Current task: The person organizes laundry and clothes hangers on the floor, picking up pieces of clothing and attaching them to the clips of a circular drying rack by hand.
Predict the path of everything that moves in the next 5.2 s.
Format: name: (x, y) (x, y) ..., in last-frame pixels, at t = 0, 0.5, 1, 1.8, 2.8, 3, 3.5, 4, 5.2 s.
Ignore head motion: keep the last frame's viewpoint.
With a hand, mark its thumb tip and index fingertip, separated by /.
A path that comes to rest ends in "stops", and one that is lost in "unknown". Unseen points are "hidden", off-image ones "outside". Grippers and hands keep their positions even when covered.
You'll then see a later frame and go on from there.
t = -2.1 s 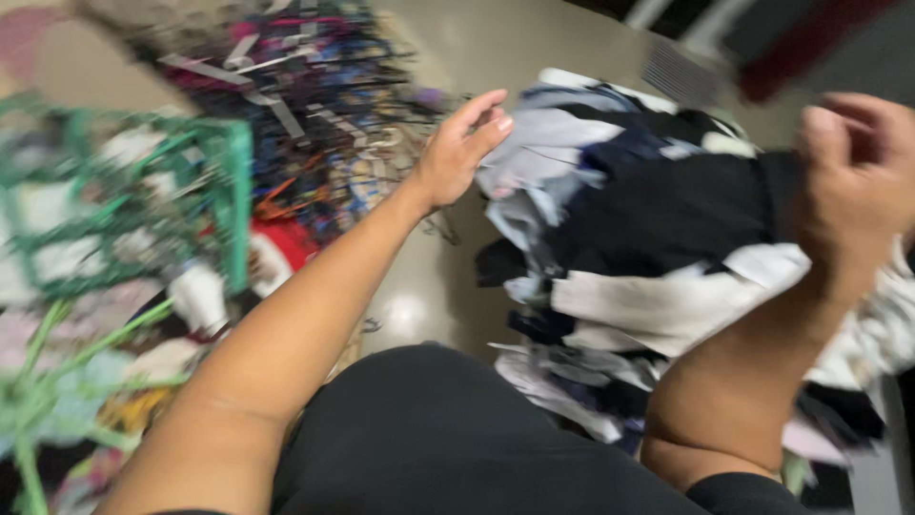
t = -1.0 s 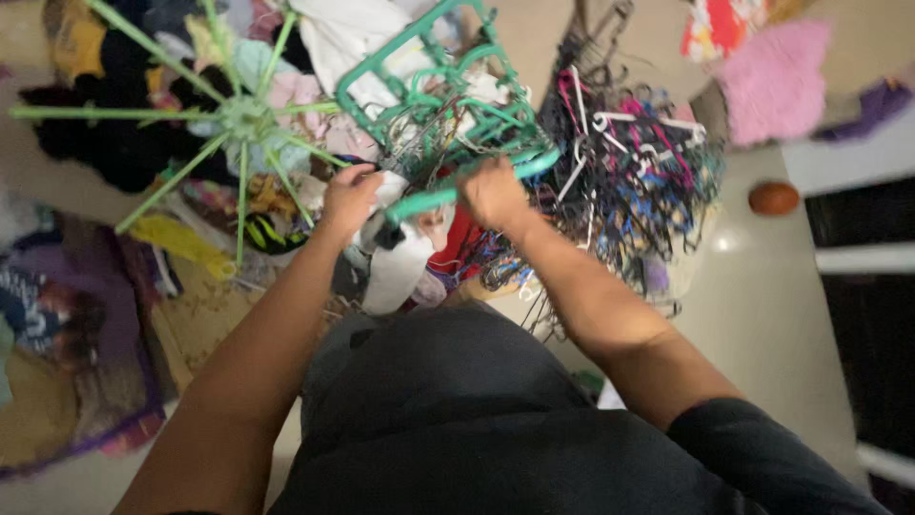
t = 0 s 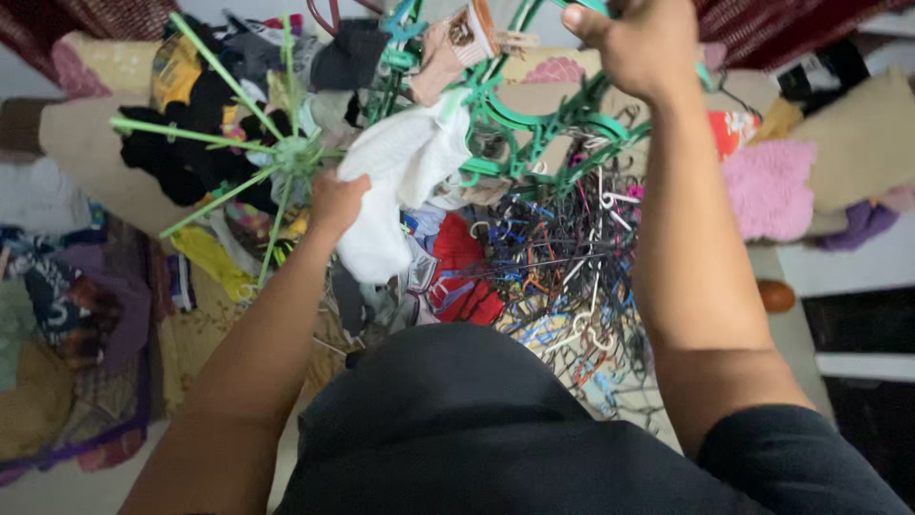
green rectangular clip hanger: (536, 93) (557, 144) (580, 171) (542, 203) (516, 203) (524, 206) (510, 210) (526, 218) (512, 239)
white towel with green trim: (397, 183) (410, 202) (427, 169) (435, 187) (411, 199) (426, 214) (406, 188) (430, 171) (423, 208)
left hand: (368, 180)/(358, 183) (380, 138)/(396, 142) (416, 79)/(443, 60) (439, 104)/(457, 81) (418, 154)/(427, 153) (426, 167)/(433, 169) (406, 136)/(417, 135) (408, 102)/(422, 85) (431, 157)/(408, 152)
right hand: (573, 17)/(604, 32) (587, 66)/(619, 41) (576, 159)/(602, 154) (540, 191)/(548, 168) (483, 219)/(477, 195) (477, 178)/(482, 134) (502, 156)/(495, 110) (496, 224)/(496, 197) (466, 201)/(461, 184)

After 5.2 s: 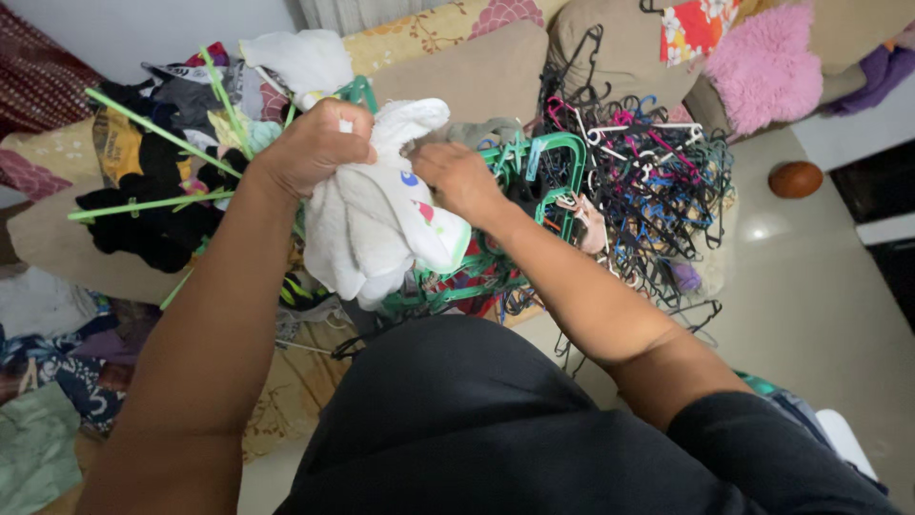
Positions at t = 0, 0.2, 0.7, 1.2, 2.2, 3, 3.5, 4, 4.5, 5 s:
green rectangular clip hanger: (479, 215) (473, 214) (482, 191) (485, 184) (445, 158) (449, 177) (456, 180) (447, 194) (440, 189) (401, 189)
white towel with green trim: (383, 207) (376, 210) (306, 255) (387, 262) (383, 239) (401, 206) (378, 202) (361, 194) (353, 202) (358, 272)
small grey-green sock: (483, 134) (483, 134) (483, 134) (483, 134) (483, 134) (458, 72) (442, 71) (431, 72) (349, 74) hidden
left hand: (371, 156)/(347, 157) (374, 160)/(354, 162) (333, 216)/(326, 184) (438, 222)/(417, 184) (402, 164)/(395, 163) (451, 129)/(443, 110) (406, 119)/(405, 101) (407, 87)/(400, 80) (352, 71)/(339, 42) (415, 202)/(388, 168)
right hand: (426, 188)/(417, 173) (421, 202)/(412, 183) (450, 141)/(429, 90) (420, 125)/(408, 75) (420, 176)/(416, 150) (390, 204)/(381, 179) (423, 178)/(430, 153) (415, 130)/(429, 89) (389, 130)/(404, 79) (390, 119)/(407, 87)

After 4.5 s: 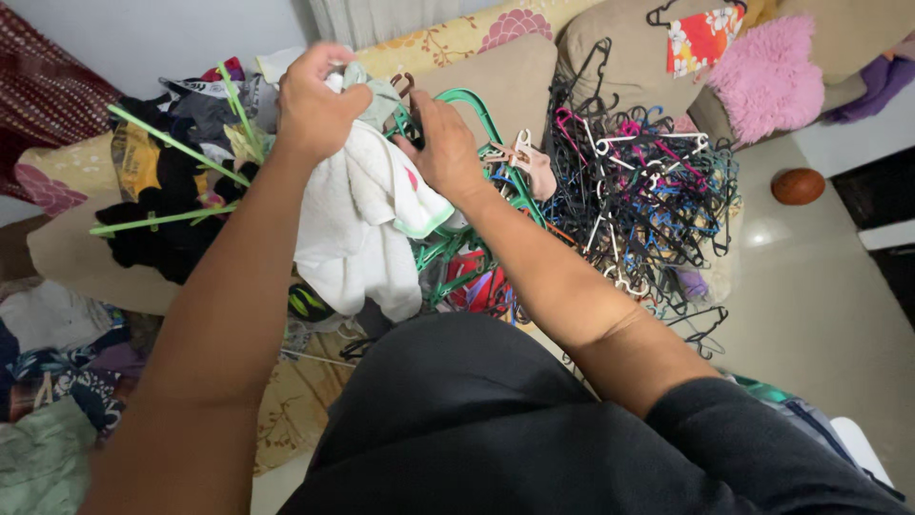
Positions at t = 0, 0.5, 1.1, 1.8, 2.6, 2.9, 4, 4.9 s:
green rectangular clip hanger: (450, 200) (416, 198) (437, 190) (394, 211) (378, 214) (395, 208) (373, 182) (373, 192)
white towel with green trim: (365, 215) (368, 283) (413, 266) (365, 286) (353, 278) (359, 272) (435, 268) (427, 264)
small black sock: (407, 126) (407, 126) (440, 170) (392, 199) (359, 183) (367, 177) (452, 163) (422, 160)
small pink sock with bear print: (538, 172) (538, 172) (538, 172) (538, 172) (538, 172) (538, 172) (418, 146) (462, 174)
small grey-green sock: (375, 100) hidden hidden hidden (362, 224) (371, 217) (467, 216) (441, 221)
left hand: (365, 86)/(352, 58) (426, 214)/(399, 180) (438, 177)/(423, 181) (389, 219)/(375, 218) (355, 197)/(347, 203) (360, 191)/(362, 192) (458, 183)/(419, 145) (426, 171)/(417, 173)
right hand: (399, 142)/(415, 93) (400, 131)/(418, 100) (473, 158)/(466, 158) (420, 157)/(420, 159) (396, 162)/(409, 154) (410, 167)/(398, 139) (382, 148)/(354, 111) (467, 171)/(472, 167)

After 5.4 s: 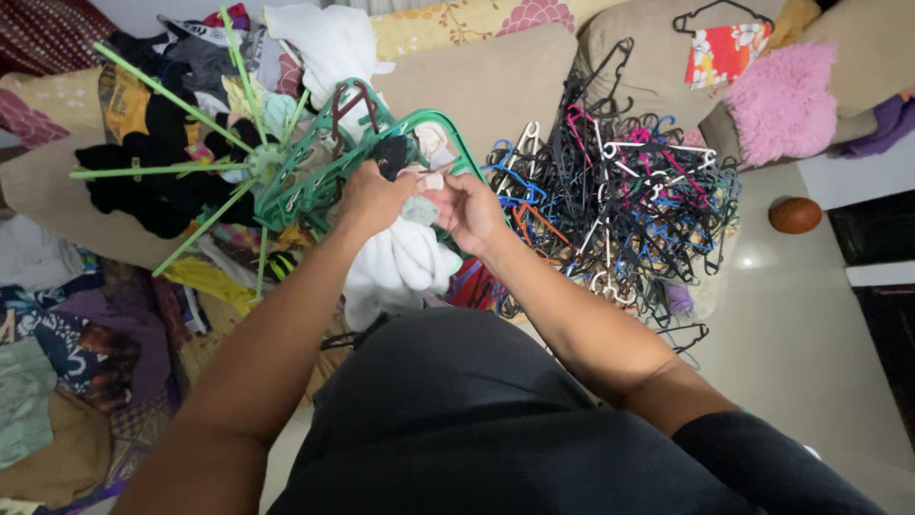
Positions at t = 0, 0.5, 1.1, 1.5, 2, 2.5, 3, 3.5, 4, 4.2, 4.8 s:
green rectangular clip hanger: (365, 179) (370, 179) (407, 178) (461, 194) stops
white towel with green trim: (397, 265) (392, 273) (373, 218) (404, 129) (529, 113) (807, 342) outside outside outside outside hidden
small black sock: (390, 154) (405, 170) (339, 60) outside outside (747, 192) outside outside outside hidden hidden
small pink sock with bear print: (432, 164) (435, 185) (389, 81) outside outside (913, 250) outside outside hidden hidden hidden
small grey-green sock: (419, 210) (419, 229) (395, 138) outside (480, 36) (793, 265) outside hidden hidden hidden hidden
left hand: (416, 174)/(393, 181) (423, 196)/(402, 185) (378, 94)/(358, 102) outside outside (787, 228)/(782, 209) outside outside outside outside (607, 323)/(605, 304)
right hand: (453, 175)/(436, 177) (455, 164)/(436, 187) (473, 165)/(463, 177) (378, 185)/(420, 94) (560, 108)/(584, 69) (790, 339)/(823, 320) outside outside outside outside outside/(683, 471)

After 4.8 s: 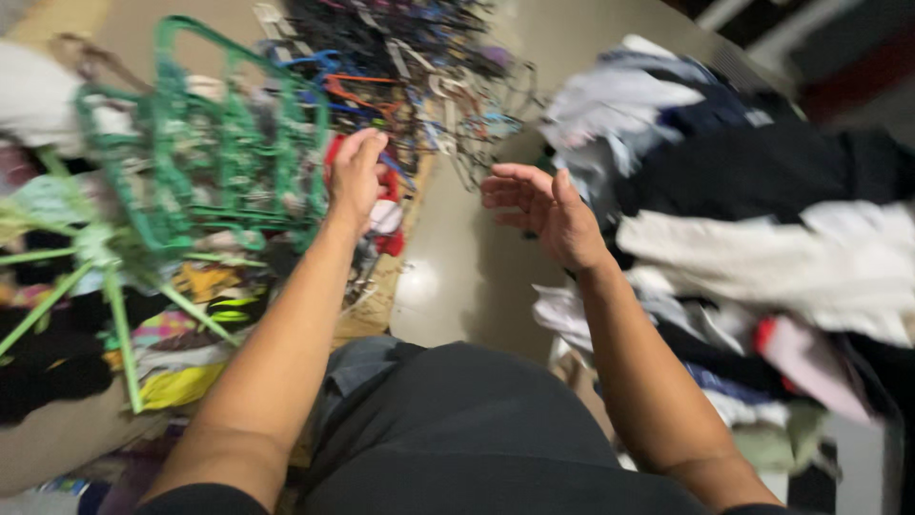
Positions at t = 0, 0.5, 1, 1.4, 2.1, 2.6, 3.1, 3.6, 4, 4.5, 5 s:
green rectangular clip hanger: (207, 143) (219, 174) (255, 191) (209, 186) (18, 104) (129, 125) (118, 118) outside (51, 100) (115, 114) (117, 105)
white garment with yellow and blue print: (36, 97) (36, 97) (36, 97) (36, 97) (39, 182) (95, 170) (108, 162) (29, 121) (67, 143) (76, 176) (100, 181)
left hand: (380, 135)/(375, 126) (159, 217)/(127, 217) (232, 204)/(213, 197) (253, 138)/(201, 132) outside (59, 134)/(37, 109) (44, 137)/(27, 115) outside outside outside (1, 117)/outside
right hand: (566, 169)/(495, 172) (417, 132)/(378, 151) (228, 163)/(221, 154) (177, 124)/(179, 123) (104, 63)/(74, 74) (109, 125)/(64, 93) (120, 123)/(103, 111) (13, 41)/outside (31, 25)/outside (61, 88)/(28, 70) (79, 86)/(56, 54)

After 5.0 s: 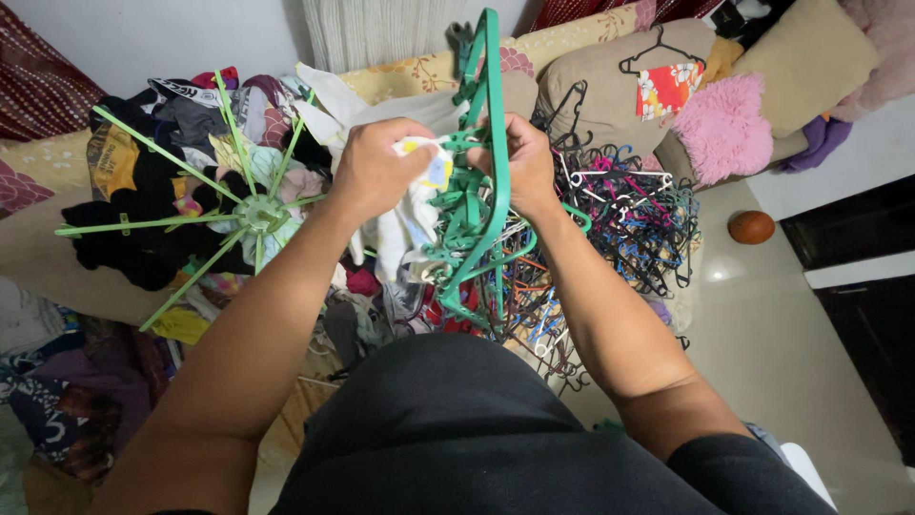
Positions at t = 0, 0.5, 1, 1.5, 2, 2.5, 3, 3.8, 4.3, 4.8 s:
green rectangular clip hanger: (479, 179) (489, 168) (485, 179) (463, 180) (460, 174) (462, 177) (501, 166) (524, 168) (521, 161) (517, 153)
white garment with yellow and blue print: (403, 186) (407, 182) (408, 190) (389, 196) (380, 195) (386, 198) (392, 178) (417, 176) stops
left hand: (428, 146)/(424, 134) (439, 190)/(426, 169) (459, 175)/(452, 171) (438, 194)/(432, 188) (408, 179)/(399, 172) (440, 160)/(429, 158) (411, 230)/(395, 173) (485, 206)/(464, 190) (482, 208)/(465, 192) (450, 180)/(433, 178)
right hand: (469, 152)/(477, 131) (489, 126)/(488, 108) (465, 191)/(477, 179) (457, 207)/(461, 174) (450, 191)/(454, 182) (447, 198)/(459, 181) (483, 178)/(477, 163) (539, 178)/(522, 168) (497, 181)/(487, 175) (481, 160)/(481, 138)

